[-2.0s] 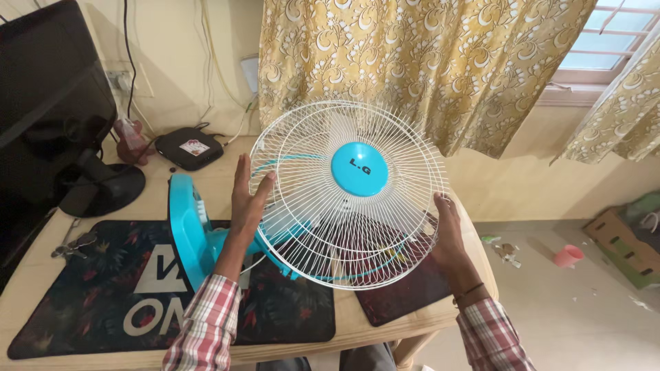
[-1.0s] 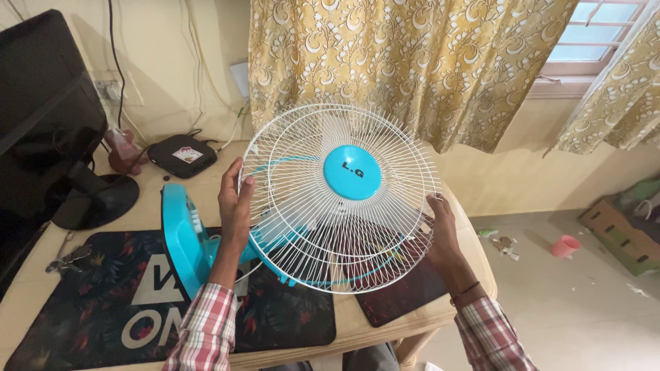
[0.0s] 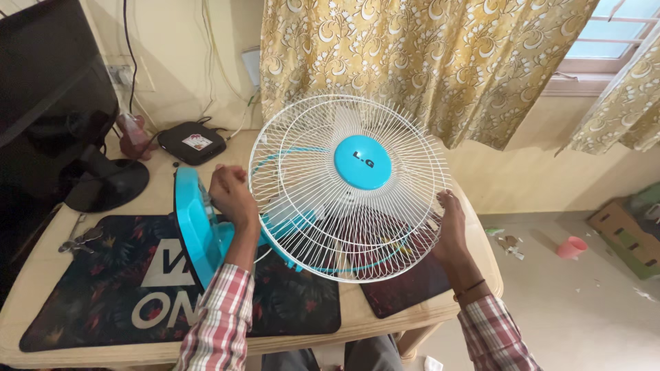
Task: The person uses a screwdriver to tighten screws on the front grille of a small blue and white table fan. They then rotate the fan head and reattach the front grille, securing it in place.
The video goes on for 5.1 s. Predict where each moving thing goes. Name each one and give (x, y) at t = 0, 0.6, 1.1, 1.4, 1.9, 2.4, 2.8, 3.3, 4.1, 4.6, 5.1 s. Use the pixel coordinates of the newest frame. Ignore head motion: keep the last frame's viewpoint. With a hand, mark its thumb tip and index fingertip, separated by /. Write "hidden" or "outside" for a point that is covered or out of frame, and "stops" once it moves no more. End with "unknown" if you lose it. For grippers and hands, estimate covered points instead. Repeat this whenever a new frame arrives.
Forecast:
thin blue plastic rim ring: (267, 233) (267, 233) (267, 233) (247, 201) (242, 204) (242, 201) (250, 194) stops
left hand: (222, 164)/(240, 169) (270, 191)/(246, 171) (246, 198)/(236, 178) (263, 249)/(260, 245) (264, 244)/(262, 237) (247, 227)/(246, 220) (255, 220)/(249, 207) (257, 220)/(254, 205) (258, 215)/(253, 198) (286, 214)/(253, 195) (281, 218)/(253, 199)
right hand: (445, 195)/(435, 191) (450, 192)/(427, 187) (438, 187)/(432, 191) (440, 186)/(424, 190) (446, 189)/(426, 191) (447, 197)/(432, 200) (449, 200)/(432, 203) (447, 200)/(431, 204) (447, 201)/(436, 202) (451, 200)/(429, 200) (443, 205)/(437, 191)

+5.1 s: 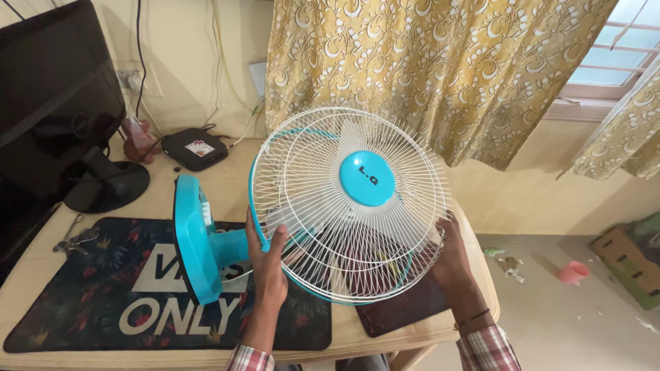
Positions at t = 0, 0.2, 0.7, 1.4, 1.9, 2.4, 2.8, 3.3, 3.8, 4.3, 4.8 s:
left hand: (280, 229)/(253, 209) (280, 230)/(254, 209) (289, 230)/(253, 204) (288, 227)/(254, 205) (282, 223)/(252, 205) (284, 220)/(255, 199) (251, 215)/(254, 200) (250, 217)/(253, 203) (256, 214)/(248, 201) (256, 211)/(256, 199) (254, 211)/(255, 194)
right hand: (444, 222)/(437, 209) (440, 226)/(437, 211) (436, 242)/(436, 222) (448, 186)/(441, 201) (432, 156)/(426, 143) (415, 135)/(419, 131) (411, 135)/(414, 137) (409, 139)/(419, 153) (420, 145)/(421, 154) stops

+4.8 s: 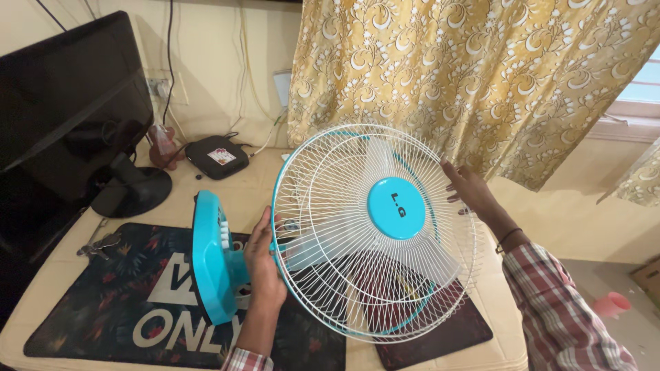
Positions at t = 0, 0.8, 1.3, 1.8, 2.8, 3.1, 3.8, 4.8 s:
white wire front grille with blue LG cap: (394, 211) (395, 212) (395, 215) (396, 217) (402, 221) (403, 226) (405, 232) (404, 237)
blue and white table fan body: (295, 260) (294, 259) (295, 261) (298, 257) (300, 245) (300, 249) (301, 248) (307, 256)
left hand: (268, 226)/(270, 208) (266, 224)/(268, 206) (268, 218)/(271, 204) (271, 217)/(272, 204) (279, 219)/(280, 209) (278, 221)/(278, 212) (281, 223)/(274, 219) (277, 227)/(278, 217)
right hand: (445, 163)/(451, 174) (448, 164)/(453, 173) (449, 166)/(454, 176) (461, 141)/(451, 138) (334, 125)/(334, 128) (338, 126)/(345, 130) (392, 115)/(392, 127) (409, 125)/(402, 138)

